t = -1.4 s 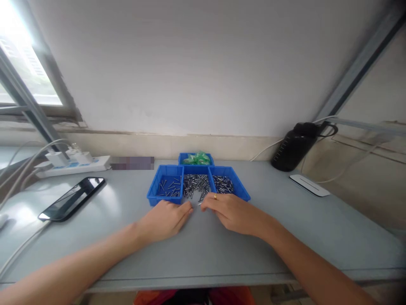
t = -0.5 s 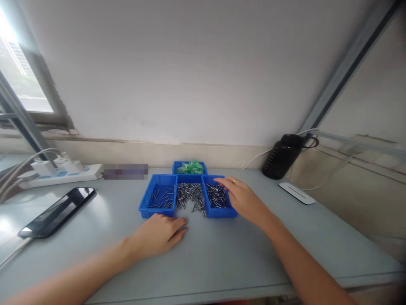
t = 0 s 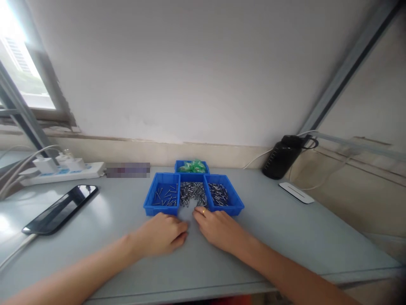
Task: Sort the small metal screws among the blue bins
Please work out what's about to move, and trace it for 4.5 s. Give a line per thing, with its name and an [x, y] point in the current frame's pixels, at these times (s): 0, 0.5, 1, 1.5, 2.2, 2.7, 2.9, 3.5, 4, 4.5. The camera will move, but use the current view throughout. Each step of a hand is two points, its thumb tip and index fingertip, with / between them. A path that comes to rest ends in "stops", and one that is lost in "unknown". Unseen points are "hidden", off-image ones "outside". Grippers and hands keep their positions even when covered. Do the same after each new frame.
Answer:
small metal screw: hidden [190, 223] [196, 224] [194, 222] [197, 226] [194, 226] [195, 226] [196, 226] [196, 230] [195, 230]
left hand: [184, 236]/[178, 239] [188, 237]/[181, 240] [192, 233]/[186, 229] [191, 227]/[185, 228] [193, 229]/[182, 230] [192, 230]/[189, 229] [191, 230]/[185, 231] [191, 231]/[189, 230] [193, 234]/[192, 231] [191, 234]/[189, 232]
right hand: [203, 222]/[198, 219] [201, 226]/[198, 228] [203, 223]/[200, 227] [202, 223]/[199, 223] [201, 227]/[205, 229] [201, 229]/[204, 230] [201, 229]/[205, 229] [202, 228]/[204, 230] [201, 231]/[204, 233] [204, 232]/[209, 237]

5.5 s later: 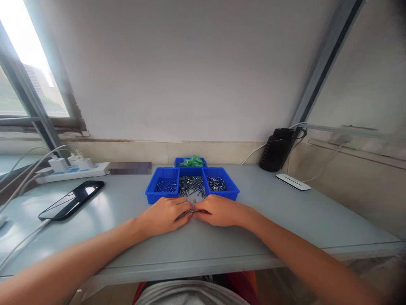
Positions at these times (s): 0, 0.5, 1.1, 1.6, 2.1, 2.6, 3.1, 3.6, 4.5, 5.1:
left hand: [190, 215]/[192, 214] [190, 218]/[194, 217] [191, 216]/[192, 214] [188, 218]/[183, 218] [187, 218]/[182, 219] [187, 218]/[183, 219] [188, 218]/[182, 218] [192, 217]/[182, 219] [192, 214]/[192, 212] [190, 215]/[189, 215]

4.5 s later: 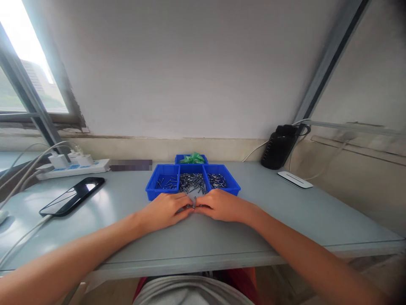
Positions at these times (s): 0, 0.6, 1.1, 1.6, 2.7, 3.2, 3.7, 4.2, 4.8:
left hand: [192, 210]/[193, 209] [190, 212]/[189, 211] [192, 210]/[191, 210] [191, 207]/[188, 207] [191, 214]/[194, 211] [189, 210]/[189, 210] [188, 211]/[183, 211] stops

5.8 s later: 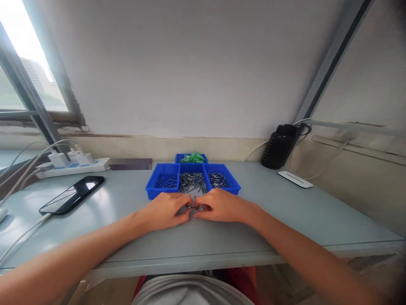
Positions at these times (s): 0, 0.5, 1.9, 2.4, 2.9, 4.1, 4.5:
left hand: [188, 211]/[190, 210] [188, 208]/[188, 209] [105, 180]/[108, 174] unknown
right hand: [197, 214]/[201, 214] [201, 206]/[205, 211] [222, 165]/[220, 163] [217, 171]/[215, 169] [216, 172]/[214, 171] [211, 182]/[209, 182] [212, 182]/[209, 182]

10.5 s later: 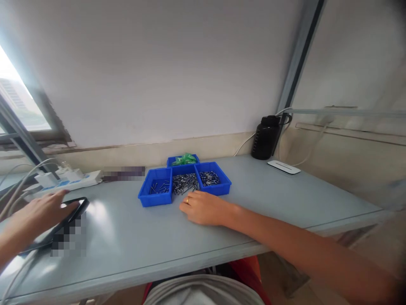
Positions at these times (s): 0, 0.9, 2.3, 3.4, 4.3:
black smartphone: [58, 225] [49, 228] stops
left hand: [78, 196]/[76, 189] [185, 208]/[183, 215] [187, 211]/[187, 214] [185, 214]/[183, 217] [185, 208]/[189, 209]
right hand: [188, 209]/[188, 211] [192, 207]/[192, 208] [194, 206]/[201, 214] [192, 207]/[198, 215] [190, 209]/[191, 210]

